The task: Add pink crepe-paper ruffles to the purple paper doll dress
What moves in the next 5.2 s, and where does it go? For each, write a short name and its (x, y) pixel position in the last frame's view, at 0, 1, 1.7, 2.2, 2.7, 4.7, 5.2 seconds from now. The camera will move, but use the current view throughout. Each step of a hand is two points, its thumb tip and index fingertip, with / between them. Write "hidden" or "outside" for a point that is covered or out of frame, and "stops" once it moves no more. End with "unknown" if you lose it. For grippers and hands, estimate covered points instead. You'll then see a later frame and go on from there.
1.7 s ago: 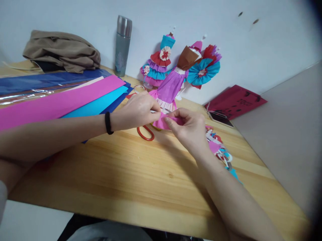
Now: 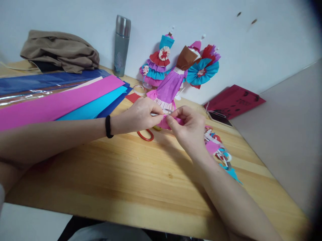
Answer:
pink crepe-paper ruffle strip: (165, 123) (165, 120) (165, 121) (165, 121) (165, 120) (169, 130) (165, 129)
thin white tape ring: (162, 112) (158, 111) (162, 108) (163, 107) (162, 106) hidden (164, 113)
left hand: (160, 116)/(161, 124) (158, 115)/(159, 119) (161, 114)/(163, 118) (163, 114)/(166, 117) (163, 112)/(165, 119) (162, 114)/(153, 123) (162, 118)/(153, 126)
right hand: (168, 117)/(171, 121) (168, 118)/(169, 119) (165, 118)/(166, 122) (165, 116)/(166, 122) (164, 116)/(165, 122) (163, 111)/(169, 123) (160, 116)/(165, 123)

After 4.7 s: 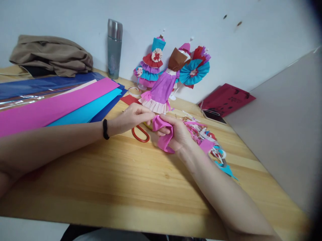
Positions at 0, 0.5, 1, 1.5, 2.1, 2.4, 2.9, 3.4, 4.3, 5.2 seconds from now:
pink crepe-paper ruffle strip: (163, 131) (159, 130) (156, 124) (145, 121) (144, 123) (153, 125) (153, 125) (150, 126) (153, 126) (155, 126)
right hand: (157, 112)/(163, 123) (154, 117)/(158, 124) (159, 116)/(158, 120) (153, 123)/(151, 126) (155, 128)/(151, 134) (162, 111)/(162, 130) (151, 121)/(155, 124) (155, 123)/(158, 127) (158, 123)/(159, 125) (158, 121)/(159, 124)

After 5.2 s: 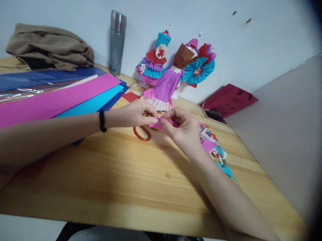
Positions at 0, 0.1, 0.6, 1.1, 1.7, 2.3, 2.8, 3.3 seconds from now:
left hand: (156, 122)/(153, 126) (156, 121)/(153, 126) (157, 120)/(150, 126) (159, 115)/(145, 120) (154, 121)/(138, 120) (155, 120)/(148, 124) (153, 120)/(142, 124) (160, 116)/(145, 122)
right hand: (161, 120)/(162, 123) (161, 120)/(163, 122) (160, 120)/(166, 118) (156, 122)/(163, 123) (150, 130)/(152, 118) (153, 124)/(155, 114) (150, 126)/(153, 108) (160, 117)/(165, 119)

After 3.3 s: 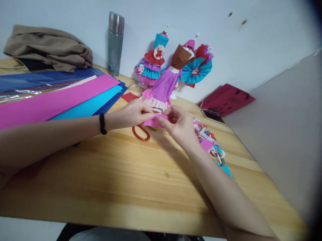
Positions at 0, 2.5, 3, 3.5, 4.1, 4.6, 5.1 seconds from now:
pink crepe-paper ruffle strip: (155, 121) (160, 123) (156, 120) (155, 122) (153, 124) (165, 111) (156, 115)
thin white tape ring: (156, 111) (157, 110) (156, 109) (156, 110) (159, 104) (162, 99) (158, 103)
right hand: (158, 117)/(163, 119) (157, 115)/(161, 123) (158, 118)/(158, 122) (158, 119)/(158, 122) (157, 120)/(158, 121) (171, 109)/(170, 110) (163, 112)/(162, 114)

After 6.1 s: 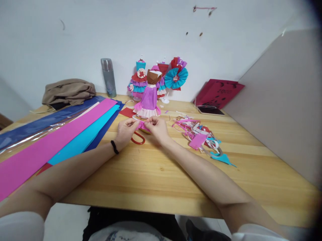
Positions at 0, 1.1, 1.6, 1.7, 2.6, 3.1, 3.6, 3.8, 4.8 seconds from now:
pink crepe-paper ruffle strip: (143, 127) (144, 126) (148, 127) (146, 128) (145, 91) outside outside outside outside
thin white tape ring: (141, 119) (143, 116) (143, 118) (143, 119) (145, 83) outside outside outside outside
left hand: (140, 122)/(139, 126) (142, 122)/(141, 128) (141, 125)/(142, 130) (141, 127)/(143, 130) (138, 83)/(143, 83) outside/(206, 18) outside outside unknown
right hand: (145, 123)/(146, 124) (146, 123)/(145, 125) (149, 125)/(146, 125) (150, 126)/(147, 125) (152, 90)/(151, 94) outside/(208, 11) outside outside outside

